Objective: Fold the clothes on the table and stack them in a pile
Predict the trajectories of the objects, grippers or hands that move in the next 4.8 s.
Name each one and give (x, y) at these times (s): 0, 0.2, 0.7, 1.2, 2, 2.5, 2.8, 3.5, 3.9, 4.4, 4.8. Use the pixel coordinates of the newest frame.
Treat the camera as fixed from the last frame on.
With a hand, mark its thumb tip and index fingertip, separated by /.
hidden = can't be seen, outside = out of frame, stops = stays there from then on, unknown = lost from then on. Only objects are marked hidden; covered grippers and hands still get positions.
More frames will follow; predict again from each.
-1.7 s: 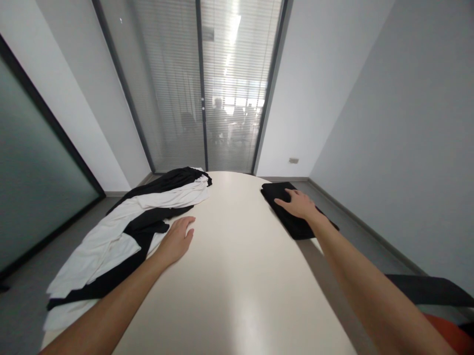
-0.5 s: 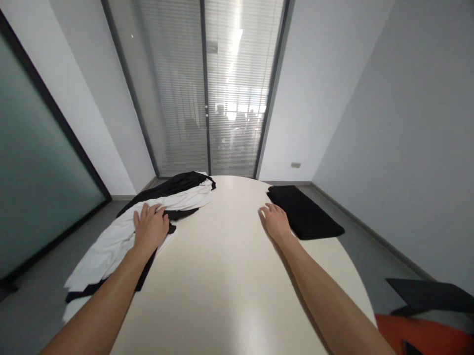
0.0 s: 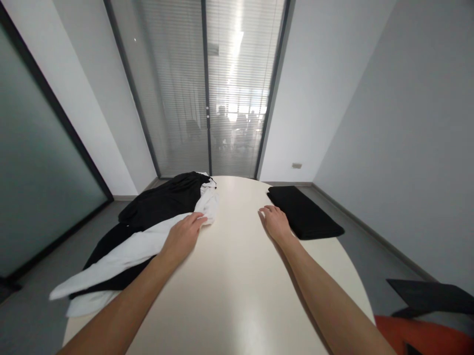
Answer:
white T-shirt: (152, 240) (156, 239) (182, 250) (226, 265) (235, 241) (234, 241) (233, 241) (232, 248) (236, 242) (235, 244) (229, 244)
left hand: (198, 225)/(207, 218) (194, 228)/(202, 215) (227, 254)/(233, 227) (226, 245)/(232, 250) (223, 208)/(226, 199) (217, 191)/(222, 191) (223, 199)/(224, 204) (228, 206)/(222, 199) (245, 205)/(234, 195) (242, 207)/(243, 205) unknown
right hand: (267, 215)/(260, 211) (265, 215)/(260, 211) (241, 229)/(236, 224) (261, 209)/(257, 211) (269, 191)/(263, 188) (261, 218)/(261, 223) (260, 219)/(256, 214) (234, 220)/(226, 197) (248, 182)/(255, 189) (247, 191)/(250, 191) (249, 228)/(239, 221)

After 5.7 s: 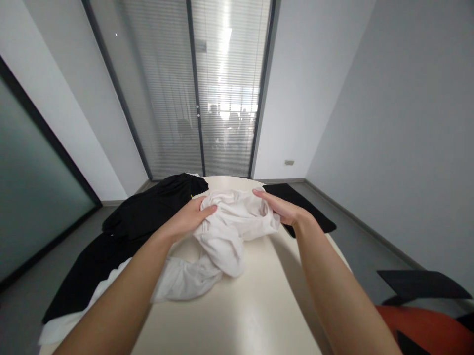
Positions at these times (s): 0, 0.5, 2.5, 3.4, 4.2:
white T-shirt: (222, 242) (232, 237) (225, 232) (230, 239) (230, 247)
left hand: (222, 209)/(222, 206) (221, 218)/(219, 207) unknown
right hand: (251, 192)/(243, 202) (267, 188)/(260, 192) (263, 217)/(260, 205) (269, 194)/(268, 185) (266, 217)/(261, 214)

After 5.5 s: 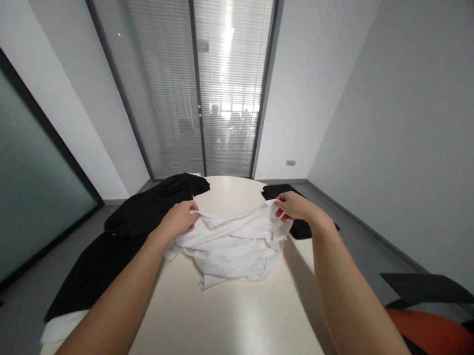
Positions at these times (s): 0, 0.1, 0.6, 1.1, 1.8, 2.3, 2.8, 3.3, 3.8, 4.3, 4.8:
white T-shirt: (233, 245) (233, 244) (233, 238) (233, 240) (232, 235) (229, 222) (225, 218) (228, 217) (228, 212) (233, 209) (234, 206)
left hand: (197, 215)/(198, 216) (196, 215)/(197, 214) (200, 203)/(197, 205) (197, 207)/(197, 214) (207, 229)/(202, 220) (199, 207)/(200, 204) (210, 242)/(213, 230) (206, 211)/(202, 214) (216, 244)/(221, 218) (207, 197)/(208, 195) (192, 198)/(195, 195)
right hand: (274, 205)/(274, 208) (275, 203)/(275, 205) (276, 201)/(278, 206) (269, 200)/(269, 206) (263, 223)/(261, 208) (261, 205)/(261, 198) (241, 255)/(233, 246) (265, 207)/(258, 207) (250, 235)/(239, 203) (264, 182)/(264, 182) (292, 167)/(290, 169)

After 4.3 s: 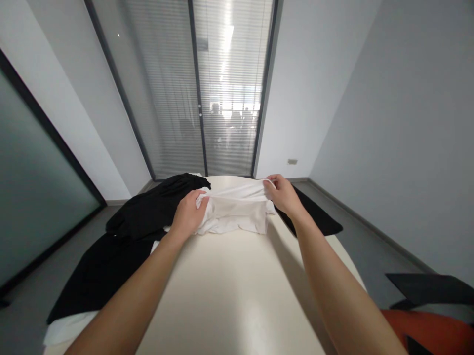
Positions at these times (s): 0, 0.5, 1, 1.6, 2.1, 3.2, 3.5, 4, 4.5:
white T-shirt: (233, 209) (235, 206) (235, 200) (231, 226) (231, 226) (231, 225) (231, 229) (231, 230) (233, 267)
left hand: (207, 197)/(208, 195) (191, 198)/(195, 195) (163, 174)/(171, 176) (201, 232)/(205, 217) (212, 236)/(213, 233) (215, 216)/(214, 219) (216, 206)/(217, 209) (218, 208)/(217, 209) outside/(214, 331)
right hand: (264, 181)/(265, 181) (293, 166)/(292, 168) (308, 153)/(300, 161) (265, 224)/(258, 211) (252, 233)/(245, 225) (247, 227)/(246, 223) (243, 223)/(244, 214) (250, 217)/(249, 217) (271, 324)/(256, 315)

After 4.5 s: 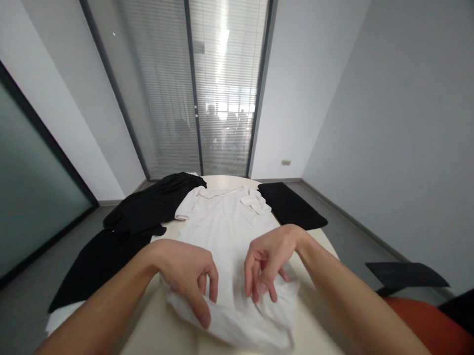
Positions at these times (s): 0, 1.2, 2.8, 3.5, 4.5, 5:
white T-shirt: (228, 251) (225, 251) (223, 232) (222, 233) (220, 241) (224, 250)
left hand: (205, 325)/(211, 305) (192, 216)/(189, 210) (193, 189)/(192, 177) (207, 195)/(211, 193) (188, 202)/(181, 201) (182, 219)/(182, 213)
right hand: (259, 292)/(248, 291) (261, 195)/(264, 200) (254, 192)/(253, 184) (241, 199)/(240, 197) (223, 220)/(222, 217) (153, 348)/(152, 333)

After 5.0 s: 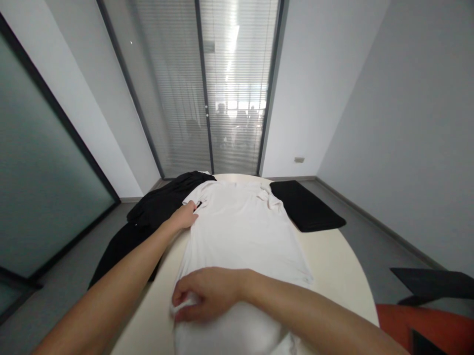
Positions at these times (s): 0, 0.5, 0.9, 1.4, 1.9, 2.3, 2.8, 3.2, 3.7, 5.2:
left hand: (196, 216)/(196, 210) (211, 222)/(211, 221) (272, 286)/(267, 276) (315, 346)/(314, 321) outside outside unknown
right hand: (175, 330)/(173, 317) (241, 247)/(233, 250) (273, 229)/(272, 229) (289, 231)/(295, 241) (287, 236)/(287, 232) (287, 229)/(293, 231) (268, 208)/(265, 206) (251, 219)/(251, 216) (262, 225)/(259, 217) (255, 230)/(252, 218)

